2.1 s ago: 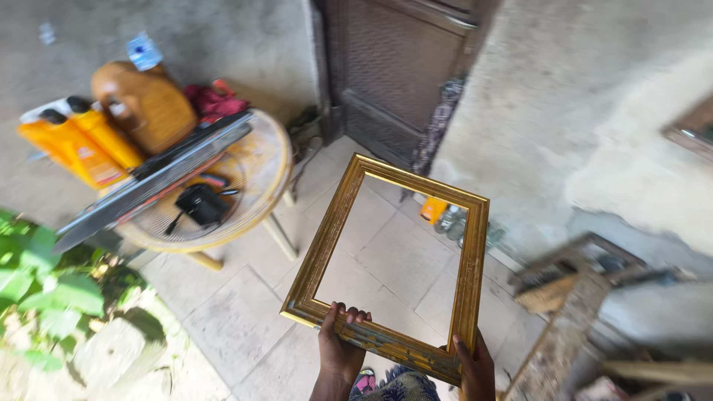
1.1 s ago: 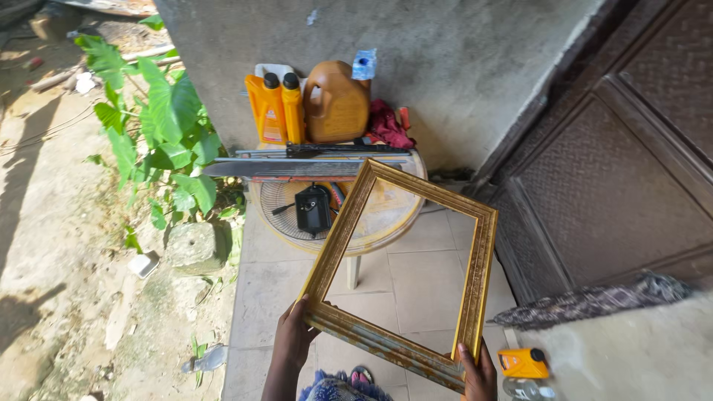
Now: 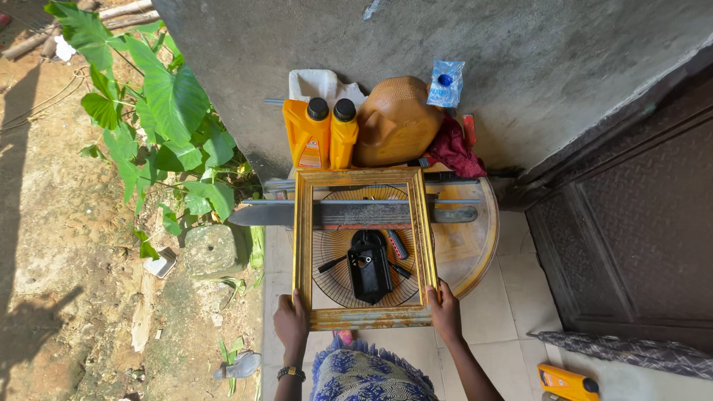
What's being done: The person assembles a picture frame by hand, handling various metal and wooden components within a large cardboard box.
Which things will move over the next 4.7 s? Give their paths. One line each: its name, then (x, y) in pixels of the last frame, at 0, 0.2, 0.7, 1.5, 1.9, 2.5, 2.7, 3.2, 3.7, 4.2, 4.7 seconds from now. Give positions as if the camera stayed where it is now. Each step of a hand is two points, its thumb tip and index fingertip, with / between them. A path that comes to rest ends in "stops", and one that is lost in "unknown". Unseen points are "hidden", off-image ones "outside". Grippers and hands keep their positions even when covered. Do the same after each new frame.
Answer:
left hand: (296, 291)/(294, 304) (294, 285)/(294, 299) (294, 286)/(293, 297) (313, 294)/(292, 286) (369, 332)/(357, 314) outside outside (403, 381)/(410, 390) outside outside outside
right hand: (429, 286)/(431, 281) (423, 284)/(428, 278) (419, 287)/(434, 269) (422, 293)/(436, 273) (432, 324)/(430, 314) outside outside outside outside outside outside

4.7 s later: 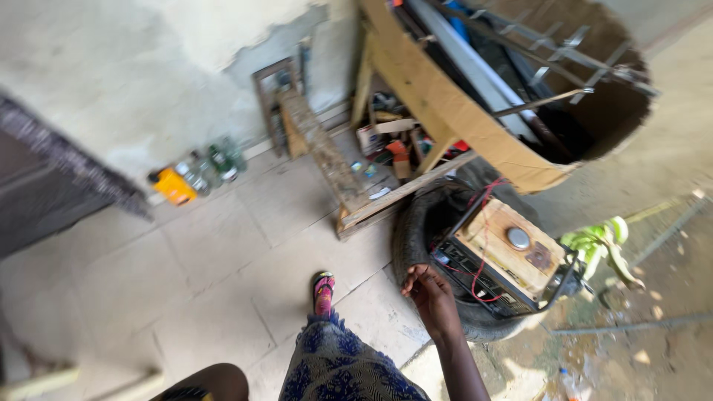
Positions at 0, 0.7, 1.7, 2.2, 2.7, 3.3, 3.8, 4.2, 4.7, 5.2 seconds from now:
bent metal mop pole with blue ends: (524, 58) (524, 58) (524, 58) (507, 55) (509, 47) (500, 57) (491, 67) (484, 88) (490, 100) (507, 119)
left hand: (320, 365)/(358, 372) (351, 157)/(366, 156) (461, 86)/(467, 86) (481, 87)/(486, 88) (480, 64)/(475, 70) (501, 26)/(508, 49) (503, 48)/(501, 54) (507, 63)/(507, 70) (523, 90)/(519, 100) (535, 123)/(529, 128)
right hand: (422, 271)/(410, 272) (455, 165)/(444, 166) (614, 62)/(619, 62) (568, 70)/(575, 72) (567, 65)/(570, 71) (575, 52)/(579, 60) (555, 81)/(571, 66) (573, 36)/(572, 26) (481, 73)/(486, 60) (497, 84)/(502, 77)

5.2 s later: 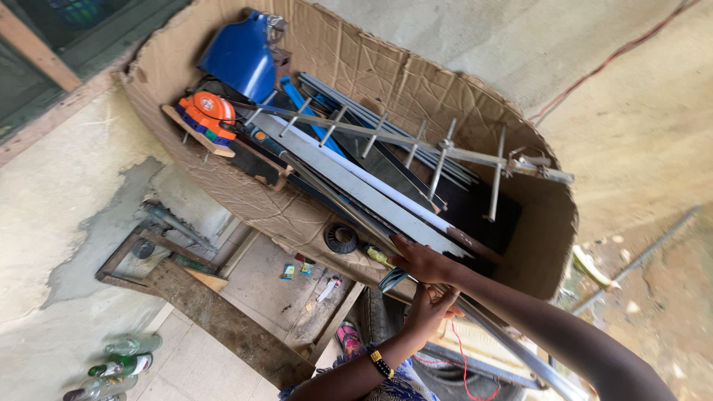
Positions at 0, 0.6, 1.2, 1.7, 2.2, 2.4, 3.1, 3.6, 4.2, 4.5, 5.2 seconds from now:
bent metal mop pole with blue ends: (418, 262) (355, 274) (217, 338) (315, 252) (298, 339) outside outside outside outside outside outside
left hand: (453, 289)/(448, 286) (355, 367)/(366, 346) outside (312, 400)/outside outside outside outside outside outside outside unknown
right hand: (385, 258)/(389, 233) (385, 345)/(389, 307) outside outside/(279, 368) outside outside outside outside outside outside outside

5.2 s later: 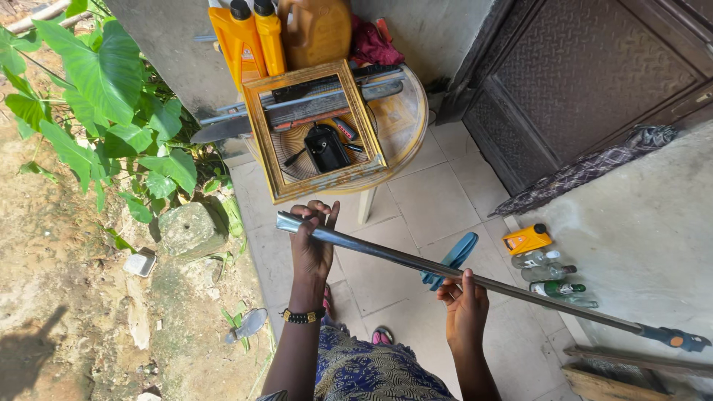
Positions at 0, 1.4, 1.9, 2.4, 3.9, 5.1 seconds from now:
bent metal mop pole with blue ends: (474, 280) (393, 80) (347, 63) (317, 83) (303, 86) (303, 86)
left hand: (317, 221)/(307, 214) (228, 123)/(223, 125) (237, 111)/(252, 115) (262, 123)/(270, 124) (296, 73)/(305, 72) (344, 136)/(354, 146)
right hand: (470, 271)/(457, 277) (383, 85)/(377, 80) (332, 64)/(331, 67) (296, 83)/(301, 88) (320, 92)/(308, 107) (392, 158)/(389, 151)

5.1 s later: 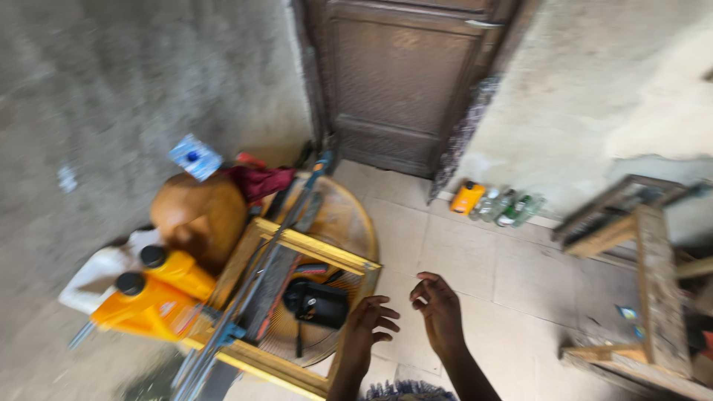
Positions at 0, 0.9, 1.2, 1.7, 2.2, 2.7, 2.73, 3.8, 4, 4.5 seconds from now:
left hand: (376, 305)/(387, 302) (650, 377)/(655, 384) outside outside outside outside outside outside outside outside
right hand: (428, 282)/(419, 279) outside outside outside outside outside outside outside outside outside

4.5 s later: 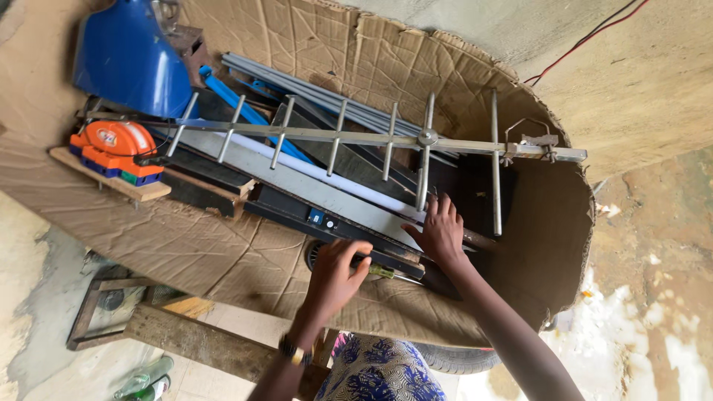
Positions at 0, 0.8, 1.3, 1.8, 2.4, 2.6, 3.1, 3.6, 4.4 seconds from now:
black L-shaped wooden board: (329, 228) (327, 241) (298, 286) (183, 269) (93, 208) (149, 236) (225, 333) (254, 340) outside
white tube light with gray metal fixture: (317, 187) (322, 195) (303, 221) (296, 235) (322, 221) (318, 230) stops
left hand: (367, 262)/(365, 251) (343, 252)/(361, 252) (277, 281)/(304, 289) (164, 317)/(191, 283) outside/(2, 301) (31, 379)/(60, 319) outside outside outside
right hand: (402, 228)/(434, 194) (431, 242)/(441, 224) (410, 291)/(421, 279) (406, 309)/(418, 295) (381, 305)/(392, 264) (369, 304)/(362, 279) (361, 397)/(341, 385) outside/(346, 383) outside

